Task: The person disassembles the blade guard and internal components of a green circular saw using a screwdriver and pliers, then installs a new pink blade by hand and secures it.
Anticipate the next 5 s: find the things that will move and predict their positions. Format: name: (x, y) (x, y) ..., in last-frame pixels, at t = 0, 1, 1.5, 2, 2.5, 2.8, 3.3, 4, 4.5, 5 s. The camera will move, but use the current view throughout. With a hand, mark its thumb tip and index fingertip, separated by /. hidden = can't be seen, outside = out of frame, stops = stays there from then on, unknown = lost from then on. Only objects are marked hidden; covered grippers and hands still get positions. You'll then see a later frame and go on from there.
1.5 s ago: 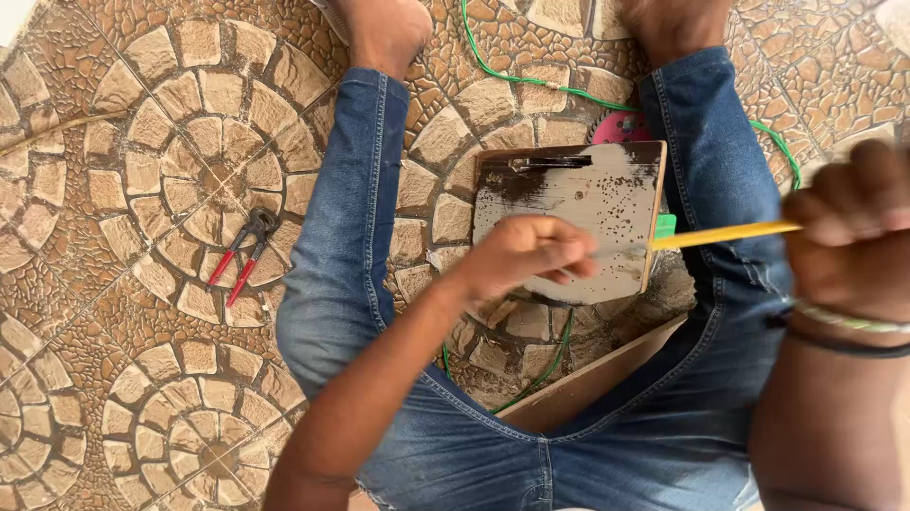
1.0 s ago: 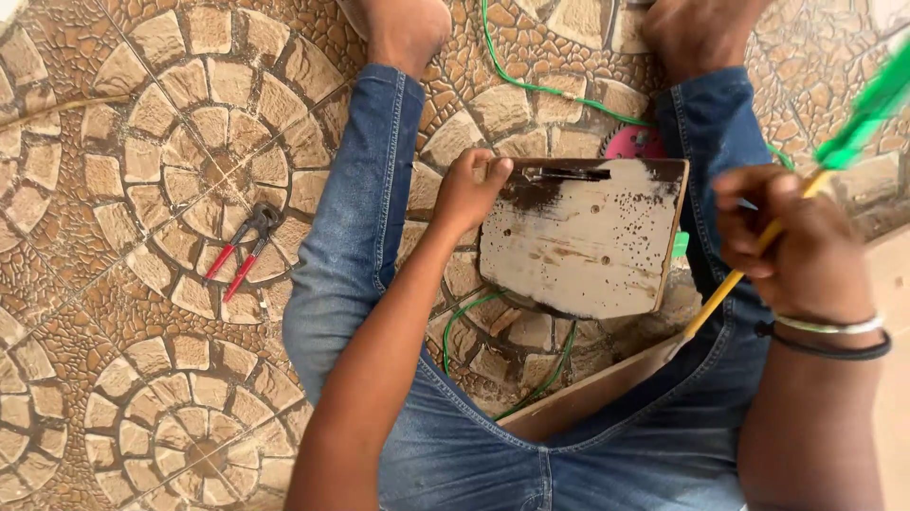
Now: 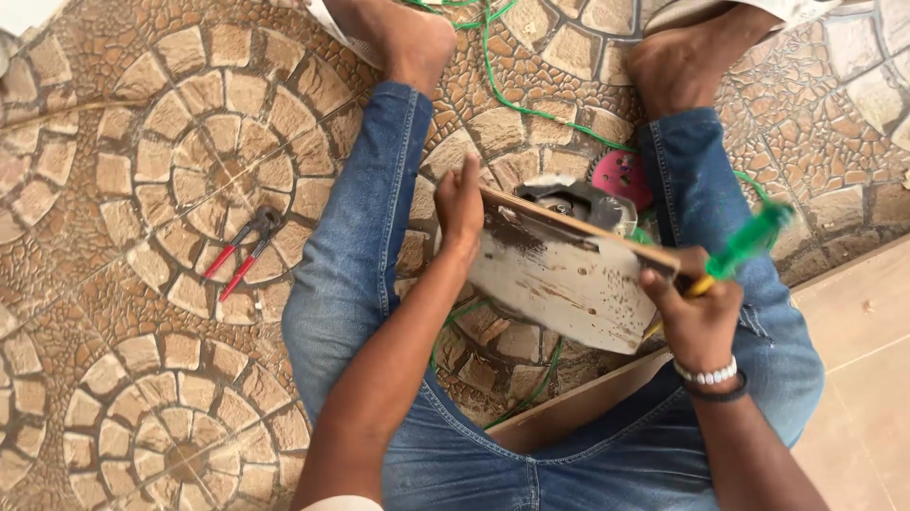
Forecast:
green circular saw with plywood base: (572, 248) (546, 234) (543, 237) (544, 238) (549, 238) (554, 250) (562, 274) (562, 272) (553, 293) (553, 293)
yellow screwdriver shaft: (685, 299) (712, 307) (727, 293) (683, 288) (701, 271) (755, 280) (751, 294) (615, 323) (608, 299) (479, 205)
green screwdriver handle: (748, 241) (798, 298) (787, 295) (777, 293) (780, 284) hidden hidden hidden (728, 236) (722, 265)
left hand: (470, 156)/(471, 189) (421, 203)/(434, 230) (419, 205)/(435, 229) (421, 206)/(435, 233) (440, 270)/(451, 297) (432, 274)/(447, 302) (473, 305)/(477, 309) (470, 302)/(474, 287) (550, 334)/(550, 323) (478, 265)/(499, 256)
right hand: (645, 274)/(654, 262) (792, 326)/(708, 299) (851, 336)/(739, 304) (789, 327)/(679, 297) (747, 295)/(702, 274) (862, 325)/(805, 311) (870, 342)/(850, 370) (803, 338)/(756, 347) (753, 248)/(696, 247) (664, 286)/(674, 266)

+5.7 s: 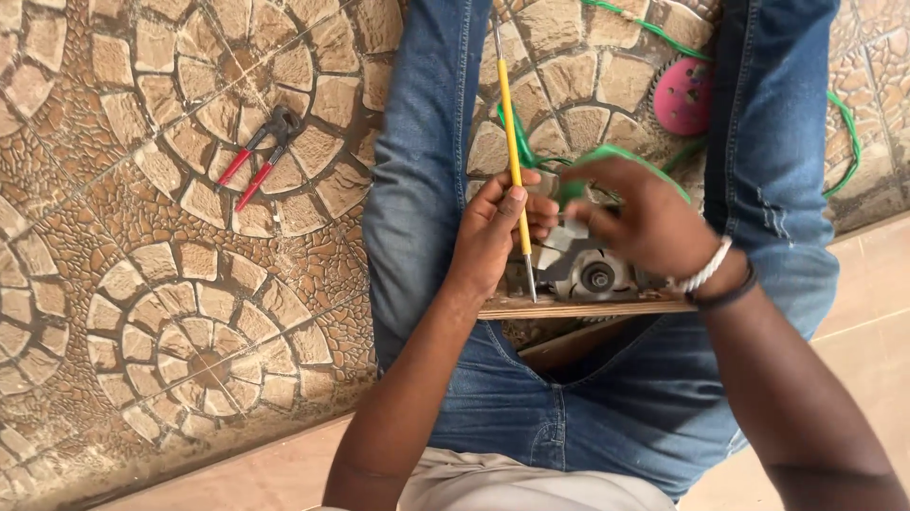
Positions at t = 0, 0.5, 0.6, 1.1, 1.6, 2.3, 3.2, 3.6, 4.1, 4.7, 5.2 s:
yellow screwdriver shaft: (512, 153) (476, 148) (477, 155) (487, 166) (462, 178) (503, 212) (513, 230) (505, 221) (527, 226) (682, 303) (771, 314)
green screwdriver handle: (515, 135) (496, 57) (496, 39) (523, 25) (744, 171) (718, 229) (693, 225) (681, 240) (691, 268) hidden hidden
left hand: (516, 191)/(536, 180) (499, 184)/(507, 175) (499, 188)/(507, 179) (506, 194)/(516, 185) (486, 187)/(486, 177) (541, 216)/(536, 208) (554, 232)/(548, 221) (554, 223)/(544, 217) (580, 237)/(572, 231) (572, 316)/(567, 291) (575, 265)/(558, 222)
right hand: (569, 218)/(564, 178) (504, 132)/(496, 73) (501, 109)/(504, 52) (537, 36)/(546, 27) (711, 217)/(715, 170) (699, 241)/(697, 215) (687, 241)/(690, 208) (667, 250)/(683, 239) (689, 265)/(670, 280) outside/(872, 343) outside/(901, 379)

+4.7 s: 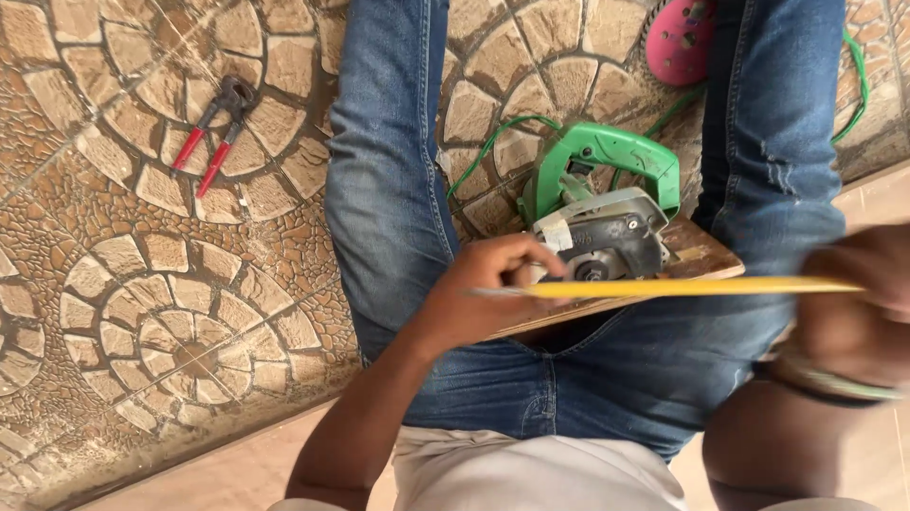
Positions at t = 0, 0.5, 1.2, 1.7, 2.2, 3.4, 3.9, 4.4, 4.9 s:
green circular saw with plywood base: (604, 227) (599, 225) (599, 196) (597, 198) (597, 198) (595, 201) (586, 203) (595, 208) (595, 208)
yellow screwdriver shaft: (682, 287) (784, 297) (720, 275) (766, 311) (729, 329) (784, 265) (752, 233) (694, 254) (809, 251)
red-handled pliers: (215, 131) (215, 131) (215, 131) (215, 131) (215, 131) (215, 131) (215, 131) (215, 131) (243, 139)
left hand: (562, 309)/(557, 279) (564, 250)/(545, 200) (556, 214)/(547, 172) (553, 220)/(542, 184) (554, 220)/(541, 183) (558, 225)/(537, 184) (527, 229)/(511, 181) (280, 157)/(250, 147) (252, 183)/(244, 172)
right hand: outside/(898, 331) outside outside/(891, 394) outside/(882, 428) outside/(891, 492) (825, 308)/(788, 273) (771, 220)/(763, 197) (761, 340)/(712, 263) (750, 350)/(740, 303)

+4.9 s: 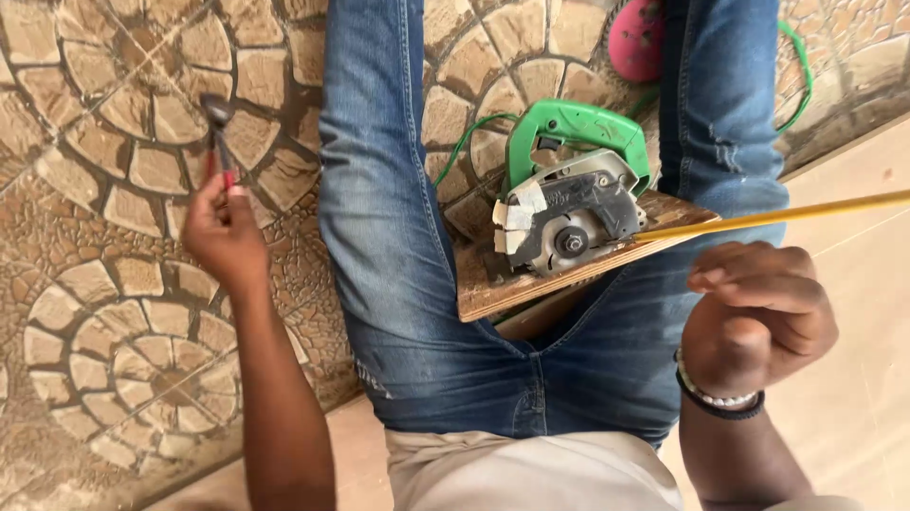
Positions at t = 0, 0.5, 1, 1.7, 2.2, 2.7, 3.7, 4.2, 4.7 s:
red-handled pliers: (220, 149) (466, 247) (628, 347) (569, 313) (613, 289) (615, 298) (638, 301) (691, 297) (669, 250)
left hand: (232, 194)/(223, 183) (371, 283)/(383, 249) (579, 356)/(615, 332) (589, 310)/(641, 302) (654, 383)/(666, 304) (623, 476)/(586, 421) (649, 384)/(705, 233) (640, 337)/(712, 271) (641, 295)/(720, 211)
right hand: (742, 333)/(729, 288) (585, 387)/(617, 293) (607, 474)/(581, 419) (556, 395)/(564, 382) (741, 412)/(716, 366) (785, 302)/(738, 267) (852, 354)/(725, 323) (788, 362)/(796, 248) (714, 300)/(729, 281)

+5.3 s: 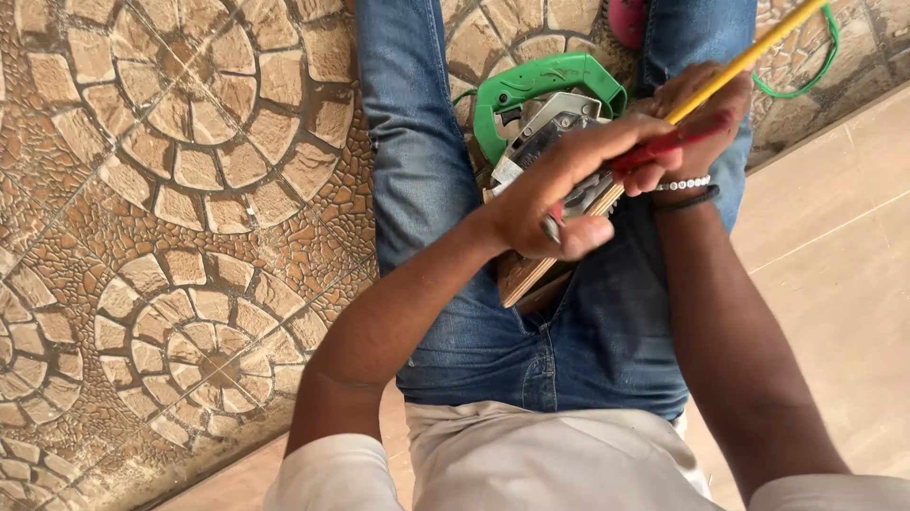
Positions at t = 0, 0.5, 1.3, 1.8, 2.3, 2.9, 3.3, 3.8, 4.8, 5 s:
green circular saw with plywood base: (555, 142) (553, 135) (557, 133) (583, 111) (559, 138) (556, 136) (541, 144) (505, 147) stops
red-handled pliers: (604, 177) (583, 187) (584, 203) (607, 173) (568, 187) (589, 160) (632, 113) (569, 176) (511, 189) (506, 193)
left hand: (603, 229)/(667, 133) (618, 227)/(631, 97) (638, 225)/(591, 115) (630, 251)/(634, 124) (597, 201)/(620, 159) (597, 188)/(592, 137) (536, 142)/(537, 90) (502, 135)/(509, 94) (511, 137)/(512, 96) (511, 138)/(512, 98)
right hand: (716, 71)/(695, 73) (735, 55)/(682, 90) (710, 58)/(678, 80) (611, 240)/(682, 60) (615, 163)/(629, 188) (617, 135)/(552, 136) (679, 141)/(669, 42) (584, 246)/(680, 99) (526, 247)/(630, 119) (526, 247)/(626, 113)

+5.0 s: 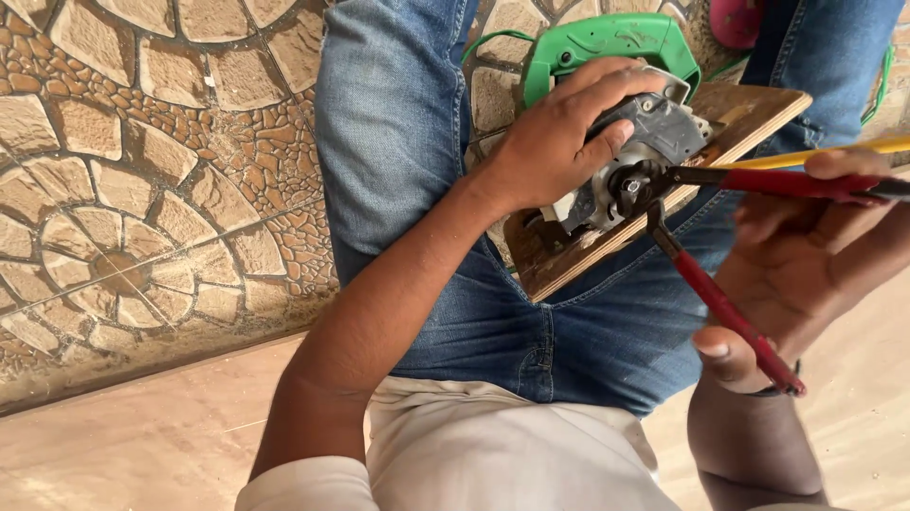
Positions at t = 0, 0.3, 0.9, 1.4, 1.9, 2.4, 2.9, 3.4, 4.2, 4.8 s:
green circular saw with plywood base: (628, 139) (640, 133) (658, 139) (671, 121) (671, 121) (671, 121) (671, 121) (671, 121) (671, 121) (660, 121)
red-handled pliers: (708, 224) (716, 223) (740, 225) (755, 202) (773, 197) (795, 199) (780, 210) (770, 232) (434, 62) (282, 135)
left hand: (633, 126)/(658, 77) (635, 120)/(659, 75) (642, 191)/(688, 95) (700, 225)/(748, 114) (760, 220)/(764, 107) (800, 197)/(800, 102) (761, 204)/(839, 139) (750, 251)/(779, 238) outside (281, 107)/(296, 114)
right hand: (744, 313)/outside (767, 294)/outside (768, 300)/outside (760, 288)/outside (731, 270)/outside (762, 255)/outside (702, 277)/outside (868, 323)/(896, 302) (703, 196)/(722, 170) (658, 188)/(654, 166)

